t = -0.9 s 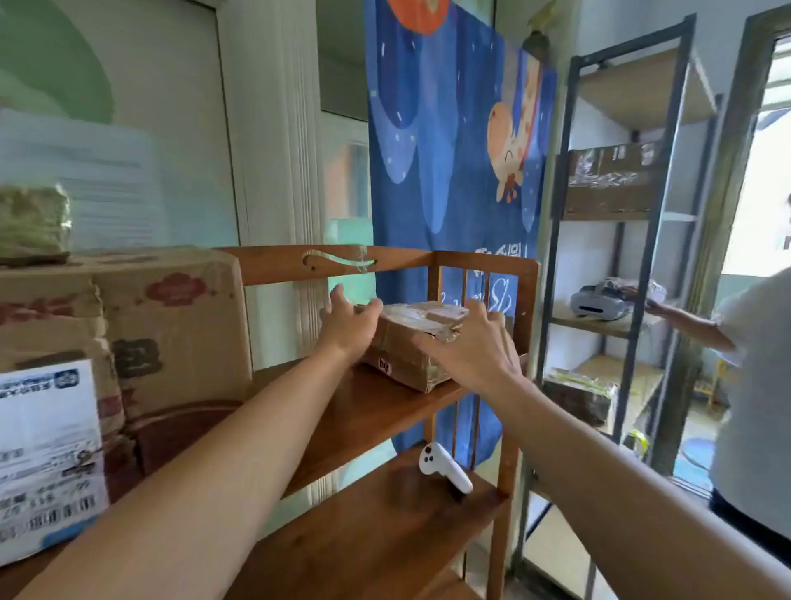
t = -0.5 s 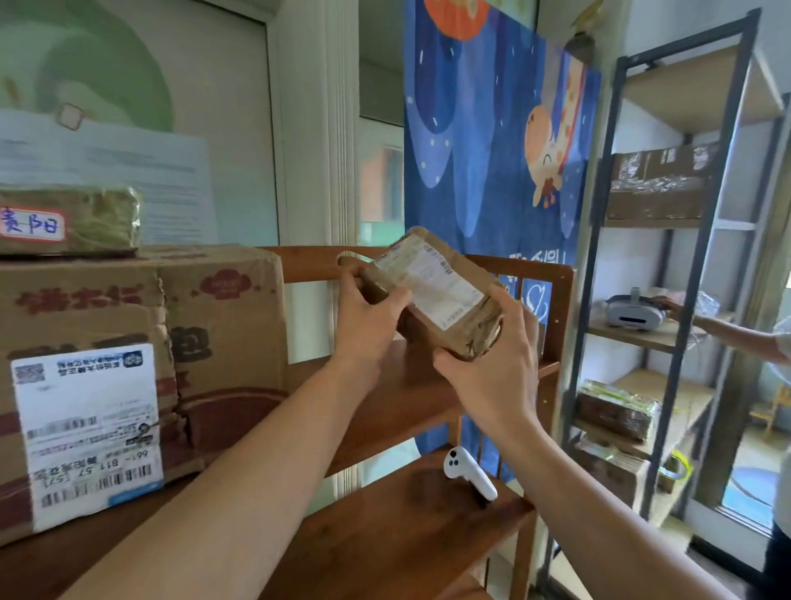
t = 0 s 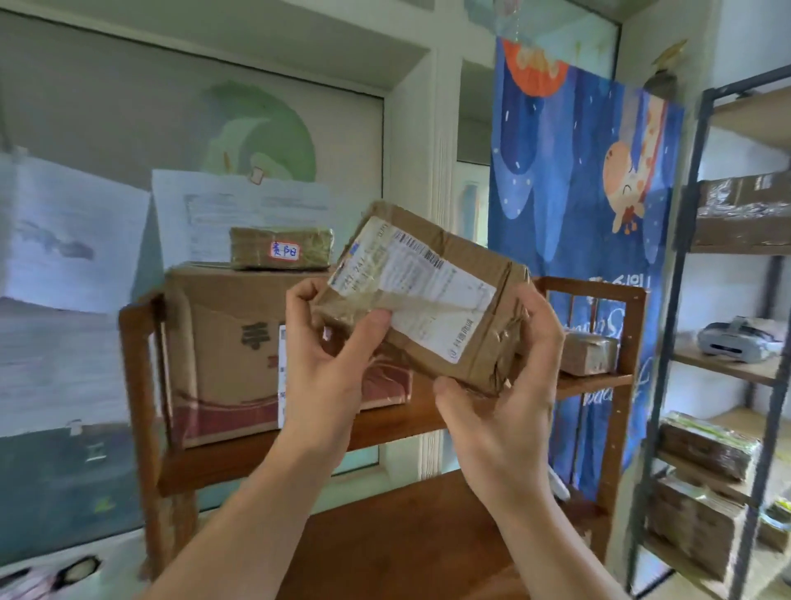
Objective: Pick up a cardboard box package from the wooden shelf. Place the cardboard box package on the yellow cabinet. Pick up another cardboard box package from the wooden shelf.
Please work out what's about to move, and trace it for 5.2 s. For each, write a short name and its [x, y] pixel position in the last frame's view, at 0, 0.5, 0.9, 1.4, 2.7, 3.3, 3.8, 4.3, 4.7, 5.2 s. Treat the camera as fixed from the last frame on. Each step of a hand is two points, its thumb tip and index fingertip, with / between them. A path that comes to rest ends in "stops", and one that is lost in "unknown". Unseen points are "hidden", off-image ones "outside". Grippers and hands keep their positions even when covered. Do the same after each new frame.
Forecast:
crumpled taped cardboard box with white label: [421, 298] outside hidden hidden hidden hidden hidden hidden hidden hidden
flat cardboard box with red-printed tape: [588, 354] [588, 354] [588, 354] [588, 354] [588, 354] [588, 354] [588, 354] [588, 354] [544, 339] [545, 388]

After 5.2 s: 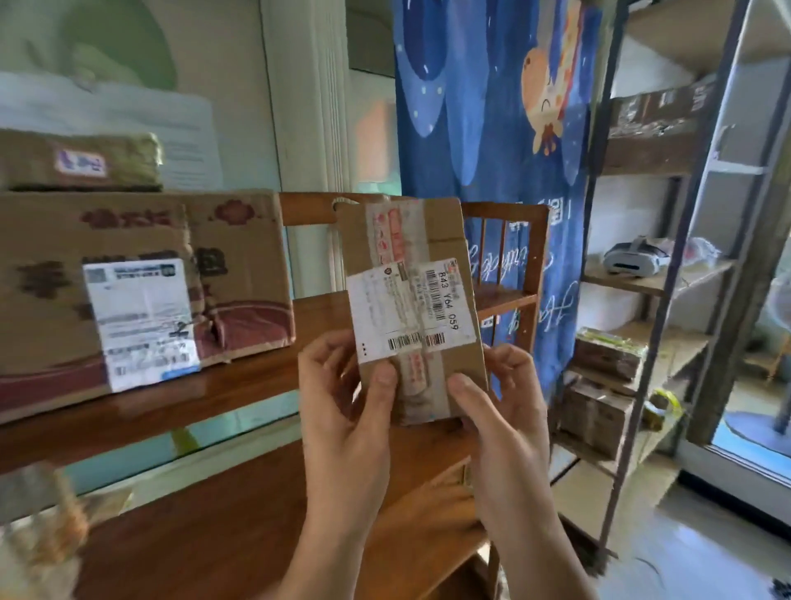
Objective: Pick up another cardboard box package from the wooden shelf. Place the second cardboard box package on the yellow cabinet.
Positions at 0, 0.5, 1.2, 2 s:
flat cardboard box with red-printed tape: [410, 309] outside hidden hidden
right hand: [455, 385]/[475, 362] outside unknown

